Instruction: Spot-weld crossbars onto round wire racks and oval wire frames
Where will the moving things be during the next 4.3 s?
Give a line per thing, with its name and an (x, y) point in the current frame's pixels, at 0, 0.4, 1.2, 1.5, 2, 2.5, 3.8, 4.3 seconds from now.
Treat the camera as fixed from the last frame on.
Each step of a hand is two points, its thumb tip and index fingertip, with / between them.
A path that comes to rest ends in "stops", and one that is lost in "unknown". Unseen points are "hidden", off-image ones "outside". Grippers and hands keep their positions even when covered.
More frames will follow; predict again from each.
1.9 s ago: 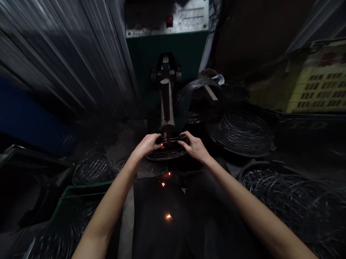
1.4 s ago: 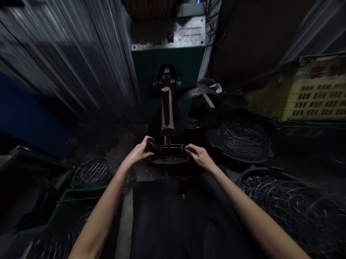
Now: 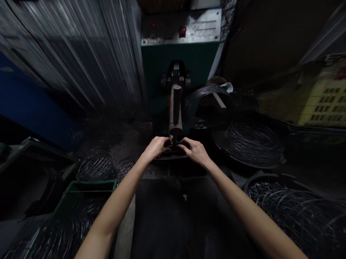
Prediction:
oval wire frame: (172, 151) (176, 153) (173, 158) (172, 157) (171, 156) (169, 151) (173, 154) (170, 152)
right hand: (179, 145)/(180, 146) (196, 144)/(195, 143) (180, 152)/(180, 152) (178, 153)/(181, 153) (180, 150)/(180, 150) (179, 146)/(179, 145) (182, 150)/(178, 150) (180, 146)/(178, 145)

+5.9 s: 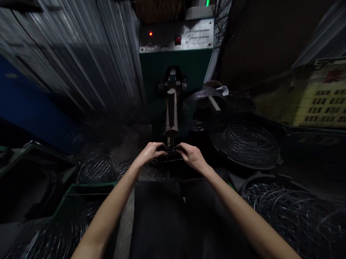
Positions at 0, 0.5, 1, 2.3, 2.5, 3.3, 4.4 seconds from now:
oval wire frame: (169, 155) (166, 153) (172, 154) (182, 173) (182, 171) (172, 166) (168, 155)
left hand: (167, 153)/(167, 150) (167, 150)/(166, 148) (167, 150)/(165, 148) (172, 165)/(174, 163) (171, 164)/(173, 163) (169, 158)/(169, 159) (167, 145)/(166, 138)
right hand: (178, 150)/(176, 150) (176, 147)/(175, 147) (192, 147)/(190, 147) (196, 167)/(199, 171) (197, 167)/(197, 168) (179, 161)/(180, 161) (176, 147)/(178, 148)

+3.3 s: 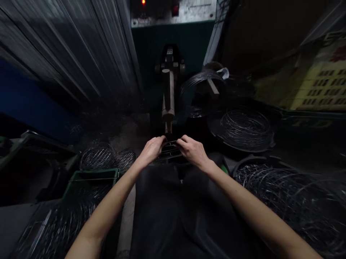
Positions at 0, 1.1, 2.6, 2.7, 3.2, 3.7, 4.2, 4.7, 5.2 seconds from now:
oval wire frame: (170, 150) (166, 140) (171, 147) (170, 148) (172, 146) (174, 148) (173, 142) (170, 141) (171, 138)
left hand: (167, 143)/(167, 144) (165, 131)/(164, 124) (163, 142)/(163, 139) (163, 142)/(163, 139) (162, 142)/(161, 139) (164, 143)/(163, 140) (163, 139)/(163, 135) (164, 139)/(164, 135) (165, 135)/(165, 131)
right hand: (176, 145)/(177, 145) (173, 133)/(175, 133) (183, 140)/(181, 138) (181, 142)/(179, 140) (181, 142)/(177, 139) (181, 143)/(180, 141) (183, 139)/(178, 133) (183, 138)/(180, 134) (183, 133)/(180, 130)

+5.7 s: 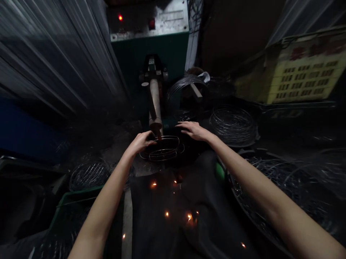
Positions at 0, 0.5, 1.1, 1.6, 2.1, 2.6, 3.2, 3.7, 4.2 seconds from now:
oval wire frame: (162, 148) (165, 150) (163, 149) (161, 149) (162, 150) (161, 147) (161, 150) (161, 154) (135, 167)
left hand: (157, 142)/(157, 139) (148, 150)/(146, 147) (156, 149)/(156, 143) (156, 145)/(156, 140) (153, 143)/(154, 140) (152, 144)/(153, 140) (152, 143)/(153, 140) (151, 142)/(153, 141) (124, 158)/(128, 157)
right hand: (181, 133)/(175, 130) (181, 140)/(176, 142) (173, 137)/(172, 140) (174, 136)/(171, 138) (173, 136)/(170, 138) (173, 136)/(170, 138) (172, 136)/(169, 137) (173, 138)/(172, 139) (173, 156)/(169, 151)

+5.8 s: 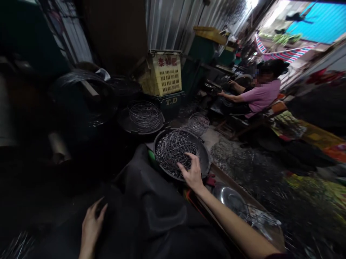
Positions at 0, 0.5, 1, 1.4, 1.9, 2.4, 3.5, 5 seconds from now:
round wire rack: (178, 150) (210, 134) (99, 187) (73, 241) (43, 234) (0, 221) (42, 226) (31, 223)
left hand: (107, 202)/(104, 196) (105, 206)/(103, 200) (48, 251)/(30, 236) outside/(77, 224) (57, 224)/(65, 216) (25, 201)/(43, 198) (41, 207)/(26, 201) (21, 206)/(41, 186)
right hand: (178, 164)/(182, 153) (225, 140)/(216, 138) (131, 159)/(128, 164) outside outside outside (72, 166)/(80, 163) (50, 159)/(58, 160)

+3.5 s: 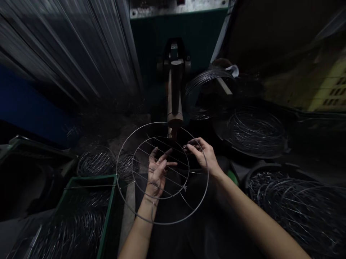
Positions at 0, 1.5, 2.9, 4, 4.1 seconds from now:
round wire rack: (162, 171) (158, 164) (155, 163) (154, 165) (155, 167)
left hand: (169, 161)/(160, 149) (161, 151)/(167, 145) (160, 154)/(156, 144) (157, 156)/(148, 146) (160, 159)/(147, 152)
right hand: (188, 144)/(190, 144) (179, 131)/(180, 133) (182, 135)/(185, 138) (193, 157)/(191, 149) (188, 145)/(187, 142)

